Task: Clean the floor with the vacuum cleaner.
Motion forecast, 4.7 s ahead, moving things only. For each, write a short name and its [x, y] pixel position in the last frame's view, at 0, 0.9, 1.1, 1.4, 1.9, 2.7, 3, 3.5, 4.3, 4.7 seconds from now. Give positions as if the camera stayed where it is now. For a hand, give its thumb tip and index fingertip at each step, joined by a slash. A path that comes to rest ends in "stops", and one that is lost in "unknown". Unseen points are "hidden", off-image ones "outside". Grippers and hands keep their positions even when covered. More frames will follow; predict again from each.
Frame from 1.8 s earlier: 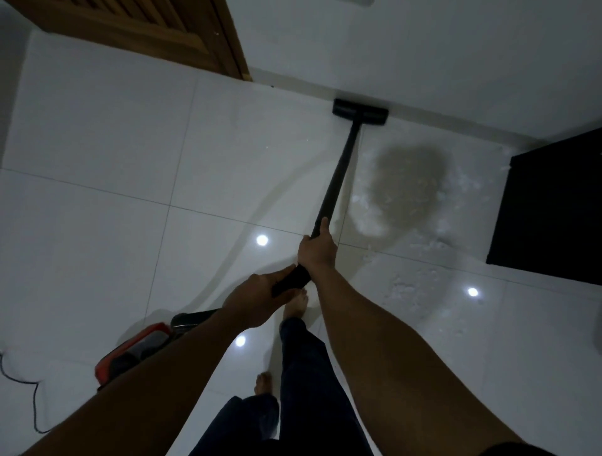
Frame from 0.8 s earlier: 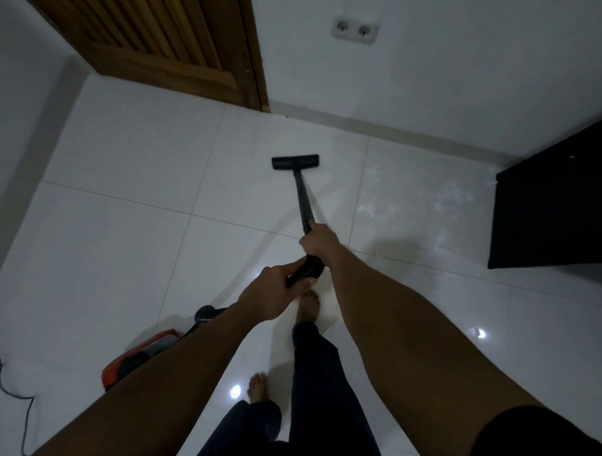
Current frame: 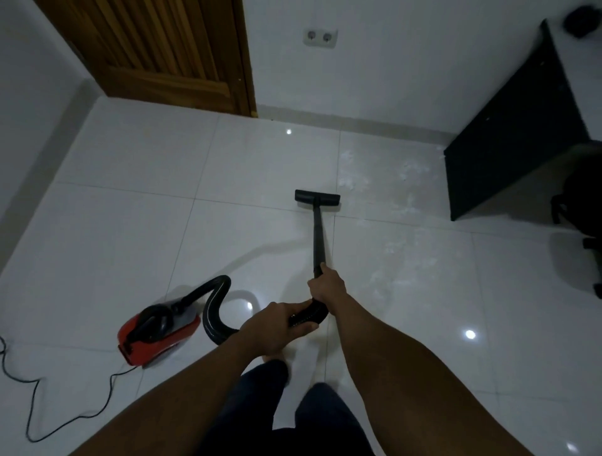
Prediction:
black vacuum wand with floor nozzle and hose: [319, 244] [366, 378] [366, 344] [366, 284] [373, 210] [371, 126] [368, 105] [367, 93] [376, 140] [386, 193]
left hand: [314, 322]/[316, 299] outside/[364, 449] [370, 446]/[363, 410] [365, 359]/[364, 339] [376, 260]/[371, 255] [376, 159]/[363, 169] [366, 134]/[362, 135] [366, 117]/[363, 121] [377, 179]/[375, 168] [380, 258]/[378, 243]
right hand: [314, 281]/[324, 261] [354, 409]/[364, 379] [353, 379]/[364, 352] [351, 317]/[365, 299] [361, 244]/[372, 231] [365, 158]/[370, 150] [361, 138]/[367, 132] [362, 124]/[368, 119] [370, 171]/[376, 163] [375, 231]/[383, 215]

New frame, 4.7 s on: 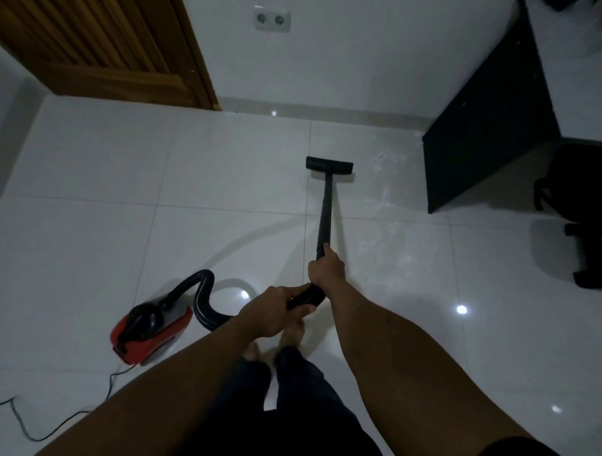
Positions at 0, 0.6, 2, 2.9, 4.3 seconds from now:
black vacuum wand with floor nozzle and hose: [325, 221] [316, 420] outside [363, 450] [390, 218]
red and black canister vacuum cleaner: [150, 329] outside outside outside [191, 332]
left hand: [311, 304]/[314, 282] outside outside outside [402, 281]/[383, 282]
right hand: [317, 262]/[328, 241] outside/[320, 423] outside outside/[355, 443] [383, 256]/[386, 236]

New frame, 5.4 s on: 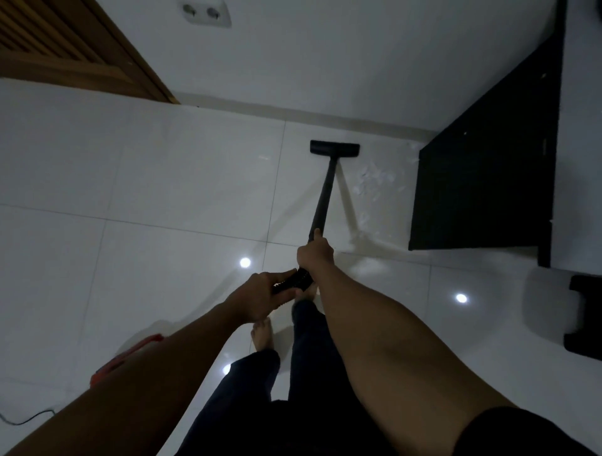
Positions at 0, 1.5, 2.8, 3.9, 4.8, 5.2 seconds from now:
black vacuum wand with floor nozzle and hose: [323, 205] [301, 254] outside outside outside outside
left hand: [297, 287]/[298, 266] [278, 362]/[283, 332] outside outside outside outside
right hand: [307, 251]/[321, 228] [290, 301]/[306, 271] outside outside outside outside

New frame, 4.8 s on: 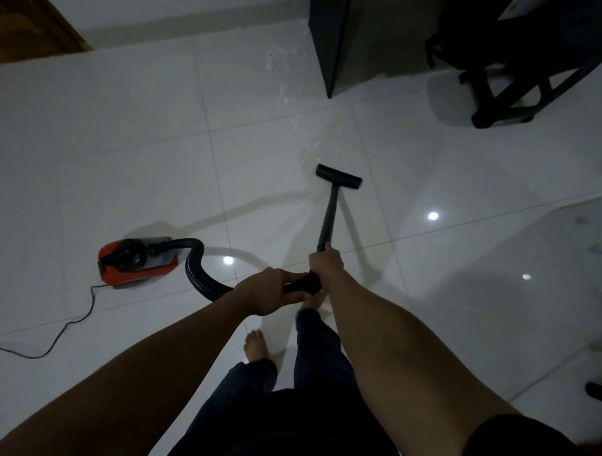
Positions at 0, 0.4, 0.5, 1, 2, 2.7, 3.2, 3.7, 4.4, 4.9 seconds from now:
black vacuum wand with floor nozzle and hose: [328, 224] [357, 187] [356, 182] [336, 126] [297, 26] outside outside outside outside outside
red and black canister vacuum cleaner: [137, 260] [137, 260] [137, 260] [137, 260] [137, 260] [214, 22] [225, 2] [180, 220] stops
left hand: [308, 291]/[309, 274] [352, 249]/[350, 236] [354, 243]/[352, 231] [348, 173]/[340, 180] [296, 60]/[294, 61] outside outside outside outside outside
right hand: [315, 259]/[330, 243] [346, 223]/[357, 207] [346, 217]/[356, 201] [334, 167]/[339, 152] [299, 66]/[305, 60] [317, 2]/outside outside outside outside outside

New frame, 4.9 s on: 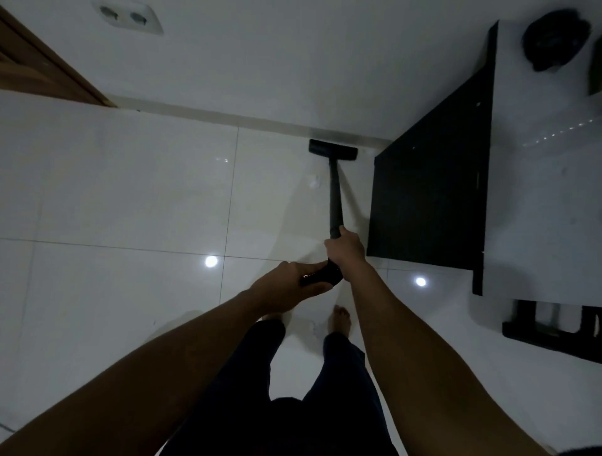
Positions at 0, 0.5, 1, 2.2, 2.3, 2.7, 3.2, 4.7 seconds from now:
black vacuum wand with floor nozzle and hose: [336, 204] [351, 200] [338, 200] [376, 412] [373, 430] outside outside outside
left hand: [326, 281]/[328, 258] [342, 271]/[343, 251] [326, 267]/[327, 249] outside outside outside outside outside
right hand: [330, 243]/[341, 225] [350, 238]/[359, 220] [330, 234]/[343, 214] [363, 426]/[372, 387] [358, 444]/[367, 405] outside outside outside

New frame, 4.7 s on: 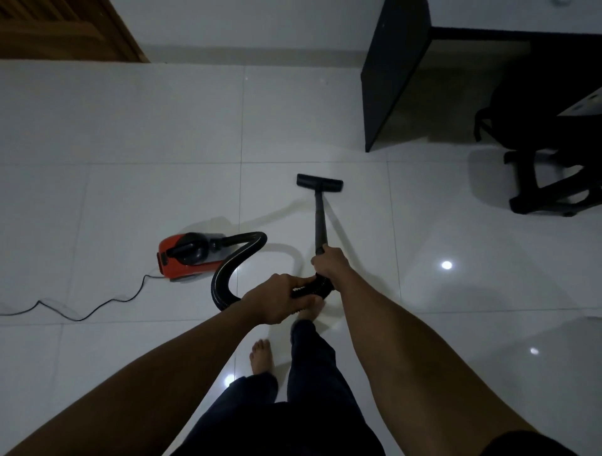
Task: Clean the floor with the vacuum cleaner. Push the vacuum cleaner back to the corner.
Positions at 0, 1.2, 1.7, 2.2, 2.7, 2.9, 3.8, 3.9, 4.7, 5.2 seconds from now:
black vacuum wand with floor nozzle and hose: [321, 228] [328, 50] [341, 9] outside outside outside [23, 127] [17, 132] [23, 171] [49, 184]
left hand: [317, 293]/[318, 273] [324, 73]/[322, 71] [329, 31]/[324, 34] [343, 18]/[334, 26] [288, 13]/[280, 3] [234, 17]/[227, 10] outside outside [49, 187]/[48, 195] [92, 217]/[92, 223]
right hand: [316, 261]/[325, 244] [322, 83]/[327, 84] [331, 45]/[338, 44] [339, 35]/[345, 31] [288, 6]/[291, 15] [239, 12]/[243, 17] [27, 136]/[29, 138] [10, 139]/[20, 141] [44, 190]/[46, 186] [53, 195]/[50, 193]

